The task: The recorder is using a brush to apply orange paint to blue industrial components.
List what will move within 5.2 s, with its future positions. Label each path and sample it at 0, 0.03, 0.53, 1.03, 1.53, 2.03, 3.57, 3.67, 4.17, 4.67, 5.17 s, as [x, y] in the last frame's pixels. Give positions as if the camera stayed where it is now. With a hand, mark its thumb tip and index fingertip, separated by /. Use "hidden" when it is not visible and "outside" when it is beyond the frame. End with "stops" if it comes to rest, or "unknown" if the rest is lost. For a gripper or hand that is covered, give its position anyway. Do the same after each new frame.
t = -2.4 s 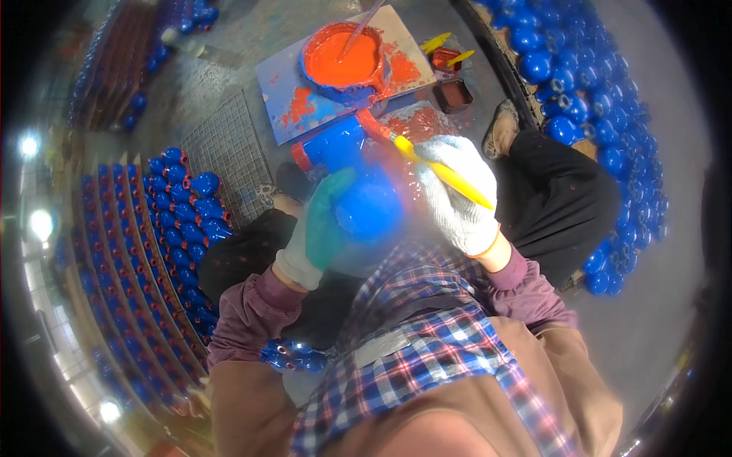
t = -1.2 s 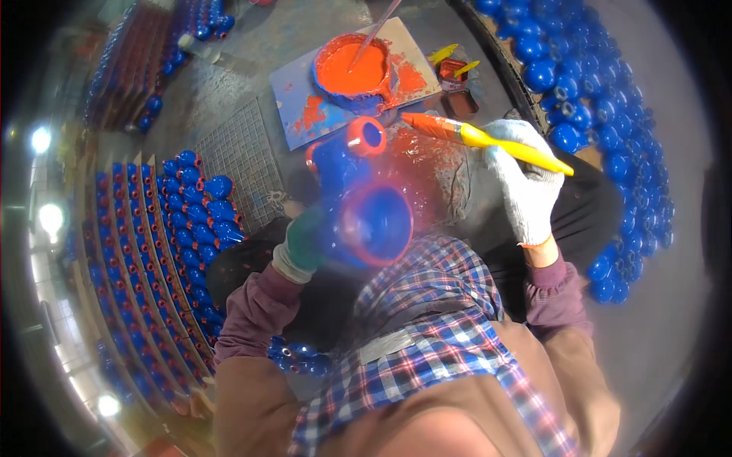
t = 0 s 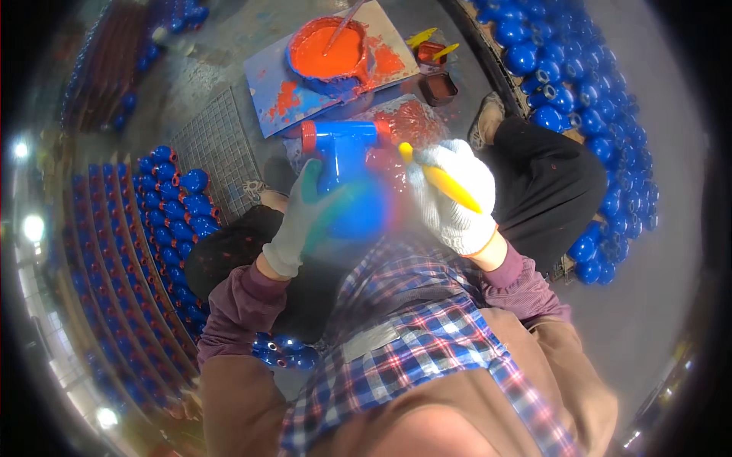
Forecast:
yellow-handled paintbrush: [430, 171] [428, 172] [416, 175] [420, 131] [442, 90] [460, 39] [626, 224] [616, 224] [606, 216] [648, 203] [493, 61]
blue component with orange rims: [349, 183] [349, 184] [336, 174] [292, 194] [192, 212] [239, 277] hidden hidden hidden hidden hidden
blue bulb-shaped T component: hidden hidden hidden hidden hidden hidden [585, 241] [585, 241] [580, 241] [601, 195] [396, 206]
left hand: [357, 204]/[338, 164] [357, 209]/[343, 170] [290, 154]/[336, 150] [270, 197]/[334, 192] [167, 227]/[214, 173] [224, 300]/[234, 270] [287, 213]/[280, 216] [280, 222]/[273, 224] [242, 264]/[243, 265] [172, 216]/[175, 195] [379, 214]/[400, 151]
right hand: [408, 168]/[416, 152] [406, 171]/[414, 155] [415, 182]/[403, 166] [419, 148]/[415, 121] [446, 104]/[446, 79] [437, 47]/[428, 30] [613, 237]/[616, 223] [603, 234]/[607, 223] [590, 225]/[597, 219] [603, 202]/[627, 208] [427, 181]/[462, 113]

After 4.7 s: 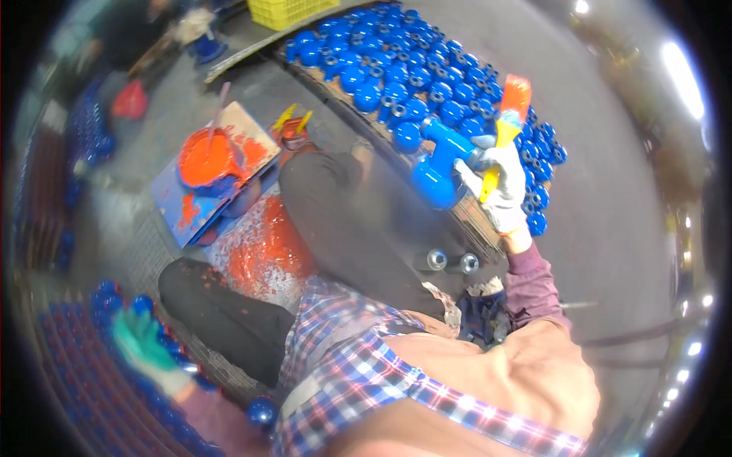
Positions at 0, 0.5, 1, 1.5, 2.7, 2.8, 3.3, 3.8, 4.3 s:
yellow-handled paintbrush: [503, 137] [247, 133] [332, 164] [240, 187] [300, 218] [294, 221] [274, 229] [304, 194] [274, 234]
blue bulb-shaped T component: [441, 163] [246, 253] [236, 275] [232, 281] [245, 274] [251, 267] [256, 264] [260, 285] [257, 281]
left hand: [127, 326]/[126, 310] [253, 268]/[264, 219] [255, 301]/[208, 273] [240, 316]/[240, 298] [267, 285]/[220, 273] [264, 278]/[232, 266] [260, 274]/[267, 250] [223, 290]/[261, 263] [237, 291]/[253, 273]
right hand: [462, 168]/[481, 156] [253, 227]/[247, 173] [357, 140]/[335, 145] [224, 189]/[242, 190] [302, 228]/[289, 211] [294, 232]/[283, 217] [296, 245]/[275, 230] [308, 206]/[300, 186] [273, 244]/[259, 231]

